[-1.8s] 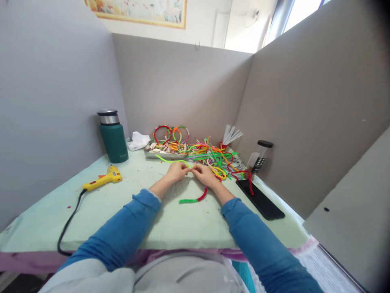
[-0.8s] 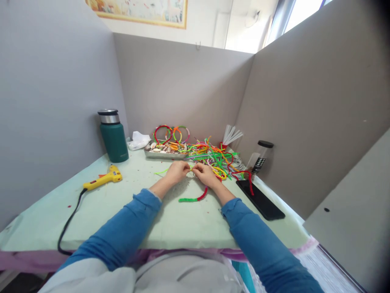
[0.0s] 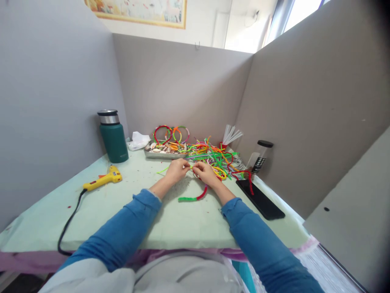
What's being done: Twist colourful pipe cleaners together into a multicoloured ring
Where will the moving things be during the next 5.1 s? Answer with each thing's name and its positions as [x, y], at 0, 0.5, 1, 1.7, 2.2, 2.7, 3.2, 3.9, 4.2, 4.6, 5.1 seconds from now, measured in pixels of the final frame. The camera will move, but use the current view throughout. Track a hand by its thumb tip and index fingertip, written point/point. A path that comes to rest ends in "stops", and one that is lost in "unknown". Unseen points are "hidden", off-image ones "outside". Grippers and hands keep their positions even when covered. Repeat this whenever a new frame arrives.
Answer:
lime green pipe cleaner: [165, 173] [164, 174] [165, 174] [184, 178] [182, 182] [183, 181] [184, 179] [182, 178] [182, 178] [178, 175] [180, 163]
left hand: [190, 168]/[190, 167] [190, 169]/[190, 169] [191, 171]/[189, 174] [193, 171]/[188, 175] [192, 169]/[188, 175] [190, 170]/[188, 176] [190, 174]/[188, 172] stops

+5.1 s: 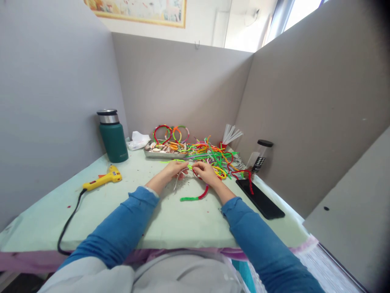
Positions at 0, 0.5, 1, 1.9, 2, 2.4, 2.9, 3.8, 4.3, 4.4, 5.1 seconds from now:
lime green pipe cleaner: [180, 162] [184, 166] [186, 167] [187, 169] [188, 169] [183, 178] [187, 173] [183, 176] [180, 173] [179, 173] [182, 159]
left hand: [189, 162]/[188, 169] [189, 166]/[186, 170] [187, 167]/[190, 164] [189, 167]/[188, 171] [189, 167]/[188, 172] [191, 168]/[187, 172] [188, 171]/[190, 170] [191, 168]/[188, 172] [191, 164]/[188, 171] [190, 164]/[189, 170] [182, 155]/[188, 170]

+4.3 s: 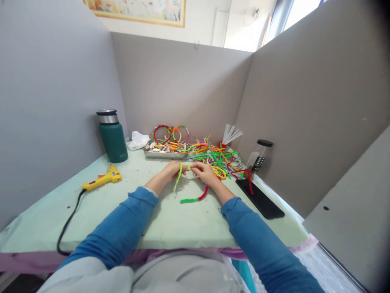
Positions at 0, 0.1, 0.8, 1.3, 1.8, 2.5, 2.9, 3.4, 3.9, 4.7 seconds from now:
lime green pipe cleaner: [180, 173] [179, 173] [182, 159] [187, 168] [188, 167] [188, 168] [185, 175] [187, 173] [183, 174] [179, 171]
left hand: [191, 164]/[188, 171] [190, 164]/[189, 170] [182, 155]/[188, 170] [188, 166]/[187, 172] [188, 167]/[189, 165] [188, 168]/[187, 171] [191, 169]/[190, 173] [186, 171]/[189, 169] [189, 168]/[188, 171] [188, 162]/[189, 170]

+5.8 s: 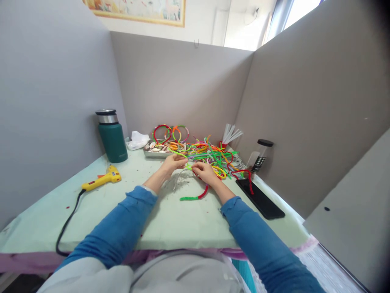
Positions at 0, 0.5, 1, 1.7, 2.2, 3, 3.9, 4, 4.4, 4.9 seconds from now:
lime green pipe cleaner: [180, 155] [176, 161] [181, 159] [187, 167] [188, 168] [187, 171] [187, 172] [187, 172] [180, 173] [179, 170]
left hand: [189, 160]/[187, 157] [190, 165]/[187, 169] [188, 168]/[188, 166] [187, 167]/[188, 169] [188, 167]/[187, 170] [189, 168]/[190, 167] [185, 168]/[188, 168] [186, 167]/[188, 168] [190, 167]/[187, 170] [187, 162]/[186, 167]

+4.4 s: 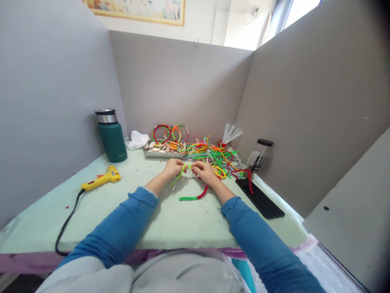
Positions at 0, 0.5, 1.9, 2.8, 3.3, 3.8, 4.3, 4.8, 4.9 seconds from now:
lime green pipe cleaner: [180, 173] [179, 170] [175, 162] [187, 166] [188, 167] [187, 170] [185, 177] stops

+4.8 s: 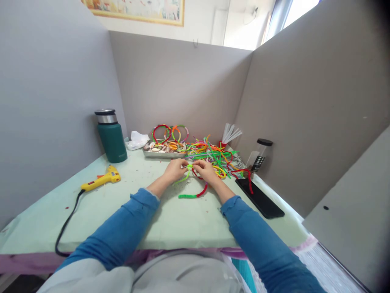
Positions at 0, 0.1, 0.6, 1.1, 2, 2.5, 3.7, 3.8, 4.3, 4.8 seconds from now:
lime green pipe cleaner: [185, 177] [185, 178] [182, 174] [181, 173] [183, 176] [183, 177] [182, 164] [182, 164] [181, 160] [188, 169]
left hand: [187, 169]/[188, 166] [187, 168]/[188, 165] [189, 167]/[187, 168] [192, 168]/[186, 173] [188, 173]/[186, 174] [189, 171]/[185, 173] [188, 167]/[187, 169] [189, 167]/[188, 168] [188, 168]/[190, 167] [188, 170]/[188, 170]
right hand: [195, 166]/[192, 166] [194, 166]/[192, 166] [194, 166]/[192, 167] [193, 169]/[191, 170] [192, 172]/[192, 175] [190, 173]/[191, 175] [193, 171]/[192, 172] stops

